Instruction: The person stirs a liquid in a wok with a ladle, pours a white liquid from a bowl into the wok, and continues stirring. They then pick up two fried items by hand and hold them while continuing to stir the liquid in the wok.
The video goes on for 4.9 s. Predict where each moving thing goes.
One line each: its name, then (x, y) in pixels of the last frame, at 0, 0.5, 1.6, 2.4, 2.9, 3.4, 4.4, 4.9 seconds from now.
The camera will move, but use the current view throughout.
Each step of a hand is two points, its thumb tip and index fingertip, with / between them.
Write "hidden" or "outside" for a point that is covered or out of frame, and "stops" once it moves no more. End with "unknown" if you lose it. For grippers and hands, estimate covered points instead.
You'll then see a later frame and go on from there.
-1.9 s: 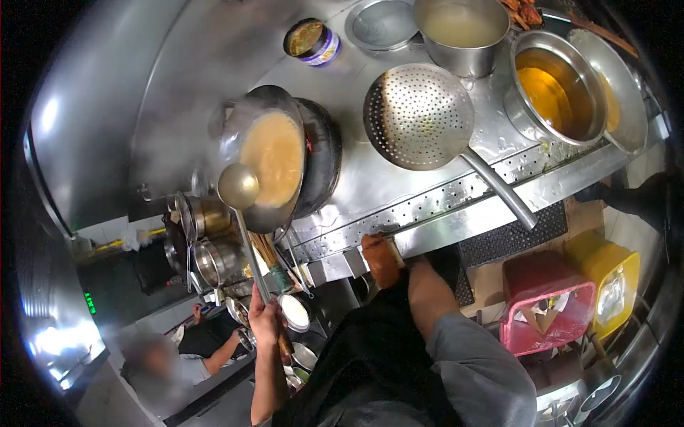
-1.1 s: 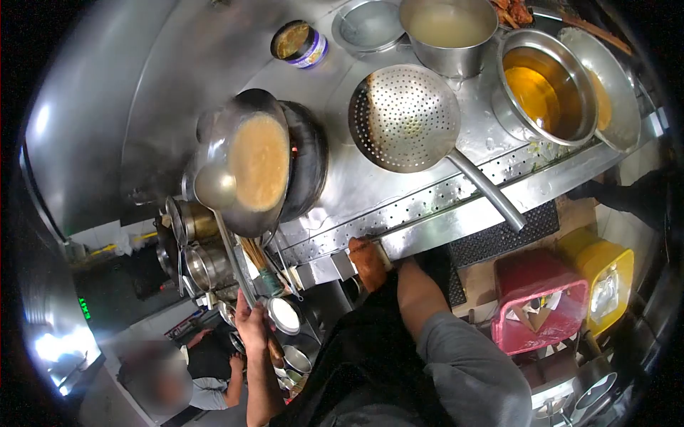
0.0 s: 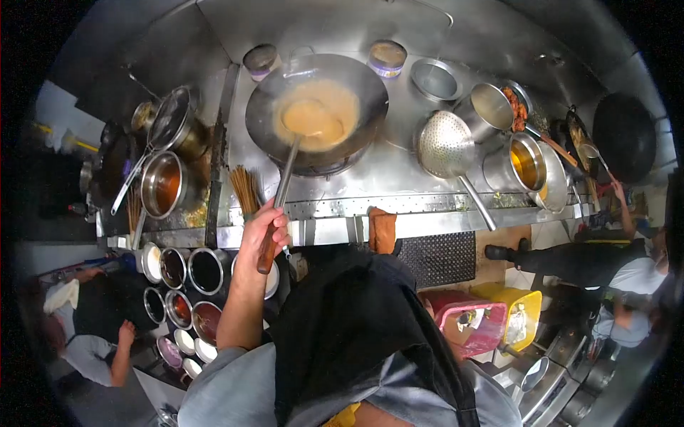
long steel ladle with wooden handle: (287, 174) (259, 167) (261, 146) (274, 157) (259, 147) (257, 137) (277, 169) (265, 162)
left hand: (278, 208)/(279, 200) (266, 207)/(259, 186) (261, 178)/(252, 154) (277, 196)/(275, 177) (263, 188)/(256, 165) (262, 187)/(253, 162) (277, 195)/(274, 184) (269, 207)/(261, 187)
right hand: (422, 299)/(422, 297) (425, 286)/(430, 283) (426, 275)/(430, 272) (427, 276)/(430, 275) (424, 276)/(431, 273) (423, 275)/(428, 272) (422, 278)/(427, 271) (422, 273)/(429, 267)

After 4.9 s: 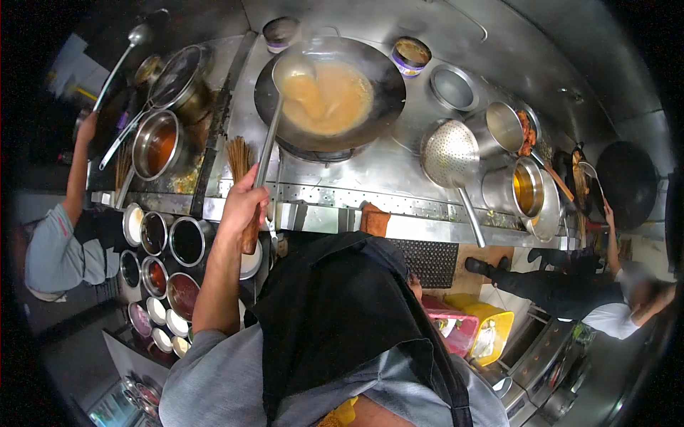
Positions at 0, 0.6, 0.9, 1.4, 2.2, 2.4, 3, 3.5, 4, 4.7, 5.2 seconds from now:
long steel ladle with wooden handle: (270, 139) (283, 153) (272, 112) (295, 118) (252, 117) (260, 120) (271, 130) (269, 139) (304, 115) (475, 119) (480, 126)
left hand: (267, 188)/(261, 165) (278, 195)/(273, 171) (263, 145)/(262, 119) (259, 150)/(276, 126) (228, 161)/(232, 133) (254, 156)/(251, 132) (265, 185)/(256, 158) (267, 186)/(255, 163) (314, 181)/(314, 172) (327, 276)/(325, 267) (348, 286)/(345, 278)
right hand: (405, 276)/(413, 271) (403, 280)/(404, 276) (406, 280)/(414, 273) (406, 284)/(415, 280) (408, 275)/(412, 270) (408, 277)/(413, 272) (404, 277)/(408, 272) (405, 277)/(408, 272) (406, 238)/(401, 237) (471, 143)/(473, 143) (485, 159)/(482, 152)

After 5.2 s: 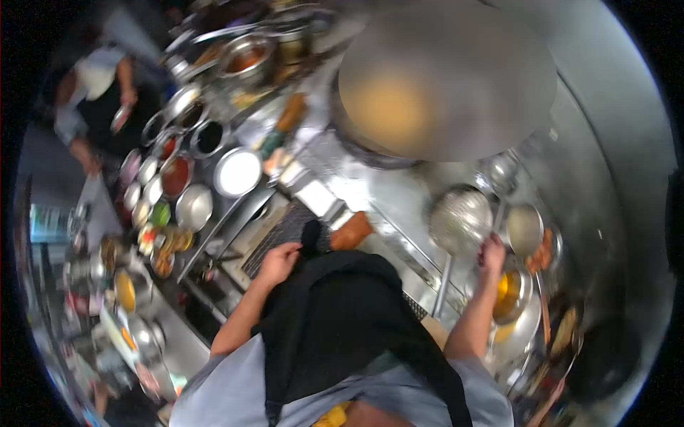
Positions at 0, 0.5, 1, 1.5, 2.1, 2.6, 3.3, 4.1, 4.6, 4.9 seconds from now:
long steel ladle with wooden handle: (500, 208) (494, 211) (503, 229) (479, 239) (498, 212) (498, 217) (306, 219) (236, 199) (203, 189) (202, 206)
left hand: (296, 254)/(299, 247) (304, 255)/(307, 249) (307, 262)/(310, 255) (287, 260)/(292, 254) (281, 267)/(284, 261) (282, 262)/(286, 255) (227, 266)/(231, 260) (210, 269)/(212, 262) (207, 234)/(206, 216) (199, 254)/(191, 230)
right hand: (487, 239)/(488, 233) (482, 230)/(489, 224) (489, 253)/(491, 250) (469, 273)/(471, 266) (483, 229)/(484, 230) (481, 246)/(484, 245) (319, 309)/(326, 286) (262, 275)/(265, 248) (230, 249)/(230, 251) (246, 194)/(248, 198)

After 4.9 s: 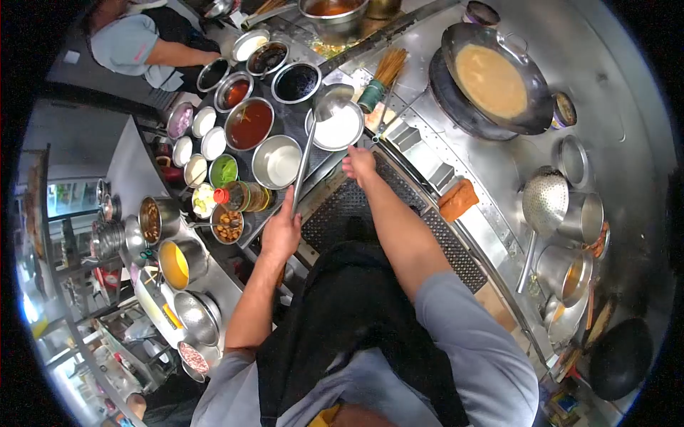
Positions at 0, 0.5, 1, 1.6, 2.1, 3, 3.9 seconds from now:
long steel ladle with wooden handle: (306, 158) (317, 172) (309, 166) (305, 161) (299, 160) (300, 164) (312, 149)
left hand: (298, 218)/(289, 187) (301, 238)/(296, 204) (298, 235)/(293, 201) (292, 226)/(287, 191) (279, 221)/(278, 187) (288, 210)/(285, 182) (286, 200)/(287, 172)
right hand: (347, 149)/(347, 153) (345, 141)/(344, 141) (344, 139)/(343, 140) (345, 138)/(343, 139) (348, 140)/(347, 142) (348, 141)/(345, 142) (358, 152)/(356, 159)

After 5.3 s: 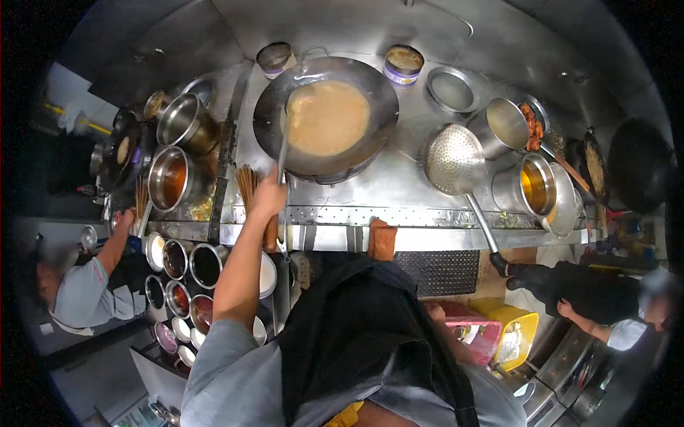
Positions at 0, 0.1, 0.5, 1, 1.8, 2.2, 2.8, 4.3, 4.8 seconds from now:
long steel ladle with wooden handle: (283, 155) (289, 159) (293, 165) (278, 159) (290, 174) (290, 181) (290, 176) (267, 146) (291, 178)
left hand: (280, 185)/(273, 165) (287, 189)/(281, 173) (290, 186)/(290, 174) (279, 187)/(280, 172) (289, 202)/(284, 184) (287, 210)/(283, 190) (287, 204)/(285, 186) (269, 175)/(263, 155) (289, 200)/(287, 179)

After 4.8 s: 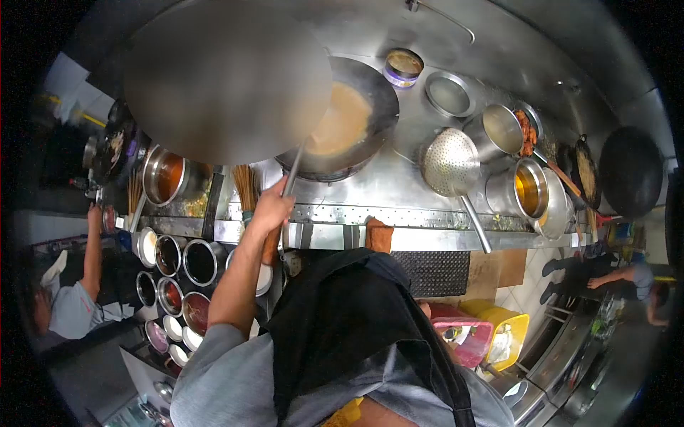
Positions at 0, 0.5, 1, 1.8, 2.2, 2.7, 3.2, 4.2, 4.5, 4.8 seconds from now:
long steel ladle with wooden handle: (293, 174) (282, 147) (295, 166) (278, 157) (270, 151) (294, 179) (271, 161) (290, 161) (279, 152) (275, 151)
left hand: (290, 197)/(288, 175) (281, 157)/(280, 138) (285, 185)/(288, 179) (269, 187)/(272, 181) (268, 187)/(259, 168) (287, 208)/(287, 198) (274, 197)/(274, 178) (289, 192)/(288, 186) (280, 183)/(282, 170) (279, 181)/(276, 162)
right hand: (411, 299)/(413, 304) (417, 303)/(418, 308) (418, 300)/(414, 307) (394, 331)/(393, 336) (422, 291)/(419, 297) (413, 291)/(409, 295) (413, 287)/(409, 292) (415, 289)/(414, 297) stops

